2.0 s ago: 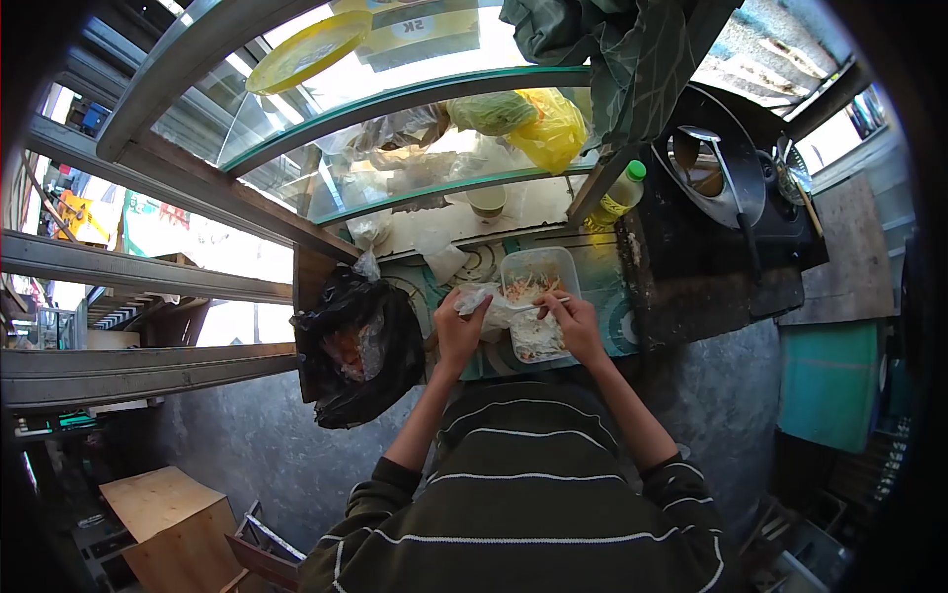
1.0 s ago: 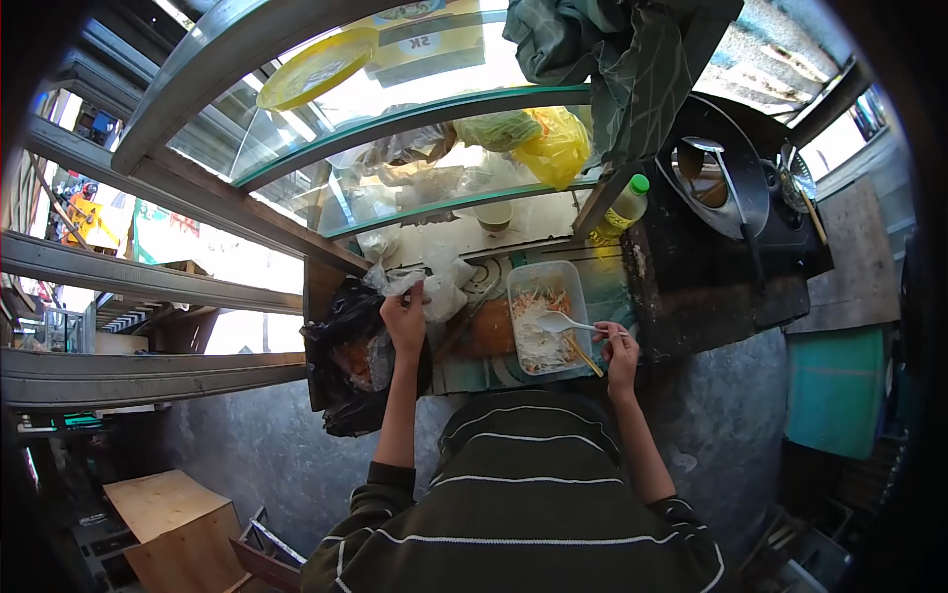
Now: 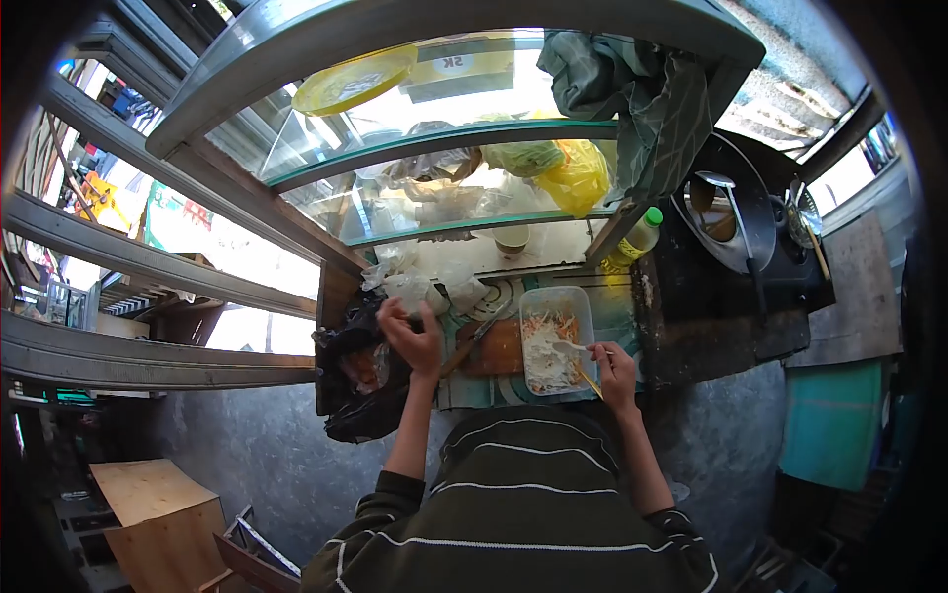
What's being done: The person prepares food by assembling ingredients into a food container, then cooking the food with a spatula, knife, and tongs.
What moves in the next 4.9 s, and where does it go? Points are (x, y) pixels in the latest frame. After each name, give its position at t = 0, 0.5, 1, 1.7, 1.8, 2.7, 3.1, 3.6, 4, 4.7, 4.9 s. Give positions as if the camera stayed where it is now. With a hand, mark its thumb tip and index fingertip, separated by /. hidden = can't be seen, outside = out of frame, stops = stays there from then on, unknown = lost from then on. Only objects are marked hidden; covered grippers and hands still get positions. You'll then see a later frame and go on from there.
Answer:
white plastic spoon: (570, 347) (507, 272) (464, 276) (482, 284) (485, 284) (492, 285) (498, 289) (505, 294) (515, 298) (567, 341) (530, 307)
left hand: (420, 301)/(398, 297) (449, 274)/(458, 285) (449, 294)/(452, 301) (459, 299)/(459, 305) (458, 301)/(459, 306) (460, 301)/(457, 306) (462, 302)/(460, 307) stops
right hand: (600, 348)/(593, 349) (541, 270)/(530, 272) (466, 273)/(468, 272) (504, 267)/(499, 274) (509, 268)/(502, 275) (525, 267)/(513, 276) (537, 273)/(525, 282) (545, 279)/(533, 287) (558, 283)/(545, 290) (590, 352)/(585, 352) (558, 318)/(552, 317)

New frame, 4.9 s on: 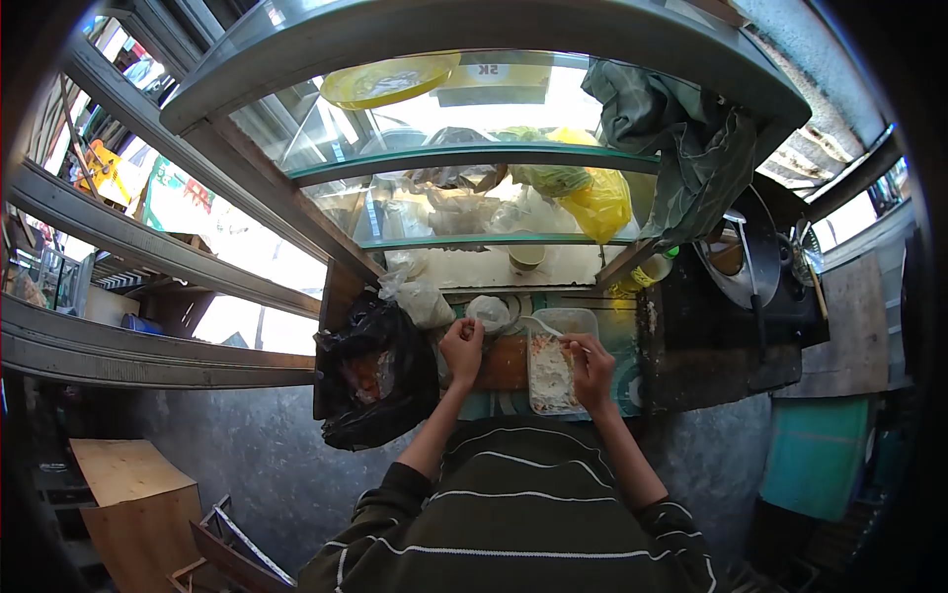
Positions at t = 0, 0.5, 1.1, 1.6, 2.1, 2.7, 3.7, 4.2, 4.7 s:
white plastic spoon: (547, 329) (511, 317) (510, 315) (508, 314) (510, 313) (576, 368) (508, 318) (513, 313) (516, 315)
right hand: (573, 343)/(568, 340) (529, 311)/(523, 311) (548, 309)/(535, 313) (547, 306)/(533, 311) (552, 308)/(538, 312) (606, 372)/(600, 373) (524, 313)/(519, 316) (543, 307)/(530, 311) (546, 311)/(534, 314)

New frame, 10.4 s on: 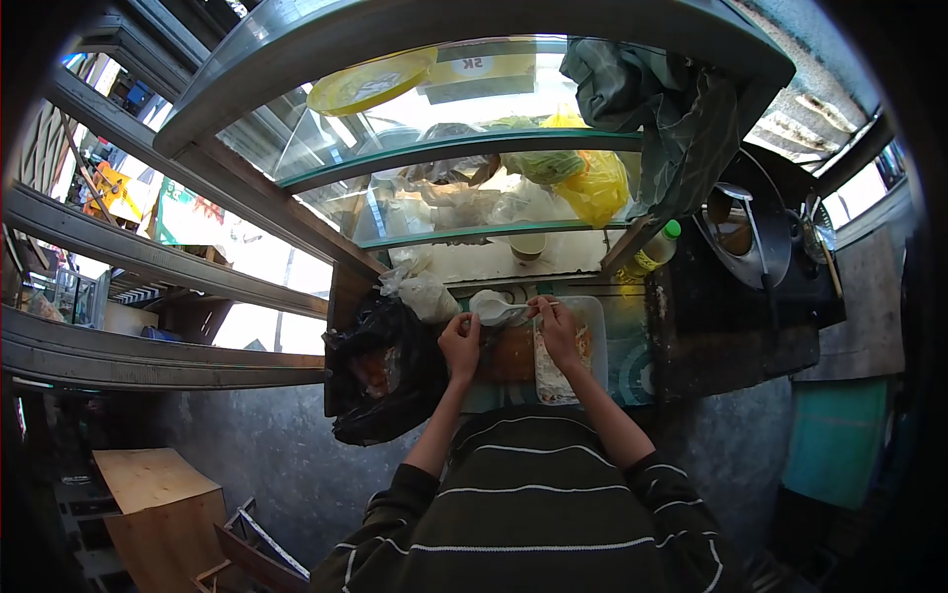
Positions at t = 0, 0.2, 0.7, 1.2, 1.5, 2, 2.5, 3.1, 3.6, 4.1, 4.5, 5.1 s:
clear plastic container of shredded vegetables: (570, 350) (570, 350) (570, 350) (570, 350) (570, 350) (568, 350) (568, 358) (551, 353) (545, 351) (554, 344) (549, 344) (544, 353)
white plastic spoon: (511, 307) (515, 304) (580, 365) (523, 308) hidden hidden hidden hidden hidden hidden hidden hidden
gold metal mixing spoon: hidden hidden hidden hidden hidden (592, 376) (590, 395) (563, 397) (575, 378) (585, 367) (582, 380) (564, 376)
left hand: (475, 315)/(471, 316) (475, 315)/(471, 316) (475, 310)/(470, 311) (477, 309)/(472, 311) (460, 291)/(461, 295) (536, 338)/(524, 327) (542, 353)/(530, 332) (530, 352)/(503, 331) (517, 348)/(493, 330) (525, 338)/(501, 319) (516, 333)/(495, 316) (512, 346)/(493, 325)
right hand: (542, 299)/(530, 303) (553, 299)/(540, 303) (610, 367)/(603, 368) (553, 327)/(548, 320) (529, 317)/(538, 291) (593, 381)/(602, 378) (606, 403)/(608, 406) (576, 404)/(578, 405) (591, 390)/(587, 379) (600, 379)/(595, 361) (596, 396)/(597, 389) (584, 391)/(577, 378)

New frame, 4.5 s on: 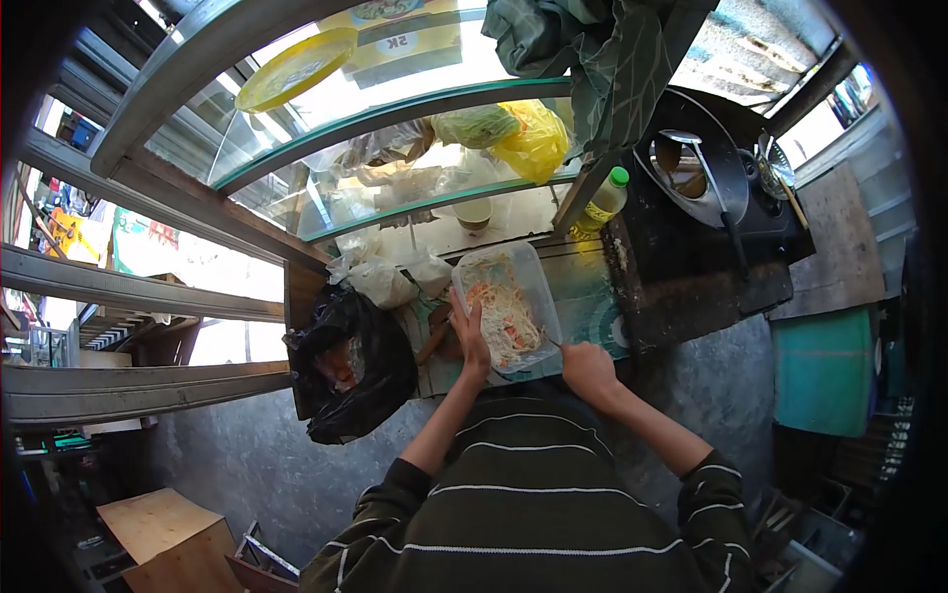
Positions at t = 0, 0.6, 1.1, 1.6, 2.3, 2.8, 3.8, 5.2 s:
clear plastic container of shredded vegetables: (507, 307) (501, 317) (496, 318) (492, 313) (497, 309) (499, 314) (494, 323) (489, 302)
gold metal mixing spoon: (550, 341) (529, 339) (528, 357) (527, 340) (531, 342) (546, 323) (531, 362) (527, 355)
left hand: (473, 303)/(450, 289) (471, 316)/(449, 298) (469, 319)/(442, 305) (457, 319)/(447, 304) (472, 320)/(442, 297) (465, 323)/(453, 303) (457, 329)/(452, 308) (459, 311)/(430, 292)
right hand: (567, 355)/(567, 348) (552, 351)/(543, 339) (542, 361)/(539, 360) (553, 351)/(543, 338) (547, 349)/(546, 349) (567, 338)/(560, 322) (545, 364)/(541, 364) (541, 362)/(541, 360)

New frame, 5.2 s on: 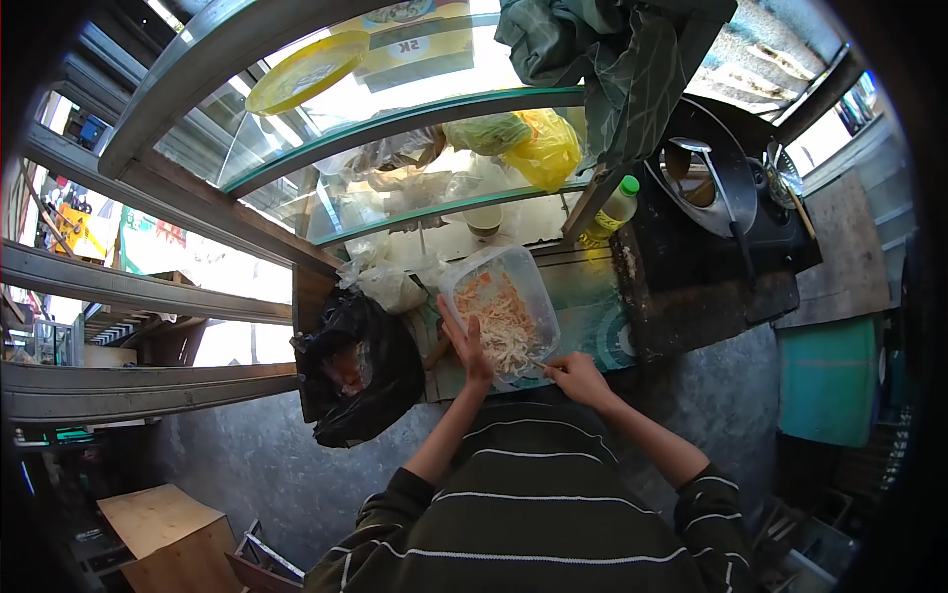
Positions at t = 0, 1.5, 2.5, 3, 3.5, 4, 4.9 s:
gold metal mixing spoon: (535, 363) (532, 357) (543, 330) (525, 344) (541, 311) (536, 366) (523, 331)
left hand: (468, 318)/(439, 298) (459, 319)/(444, 305) (443, 315)/(432, 299) (446, 318)/(439, 303) (462, 312)/(460, 293) (461, 313)/(451, 296) (456, 318)/(466, 302)
right hand: (549, 370)/(549, 368) (549, 365)/(548, 365) (559, 342)/(558, 335) (539, 354)/(537, 355) (563, 331)/(550, 315) (549, 370)/(549, 368) (550, 348)/(533, 326)

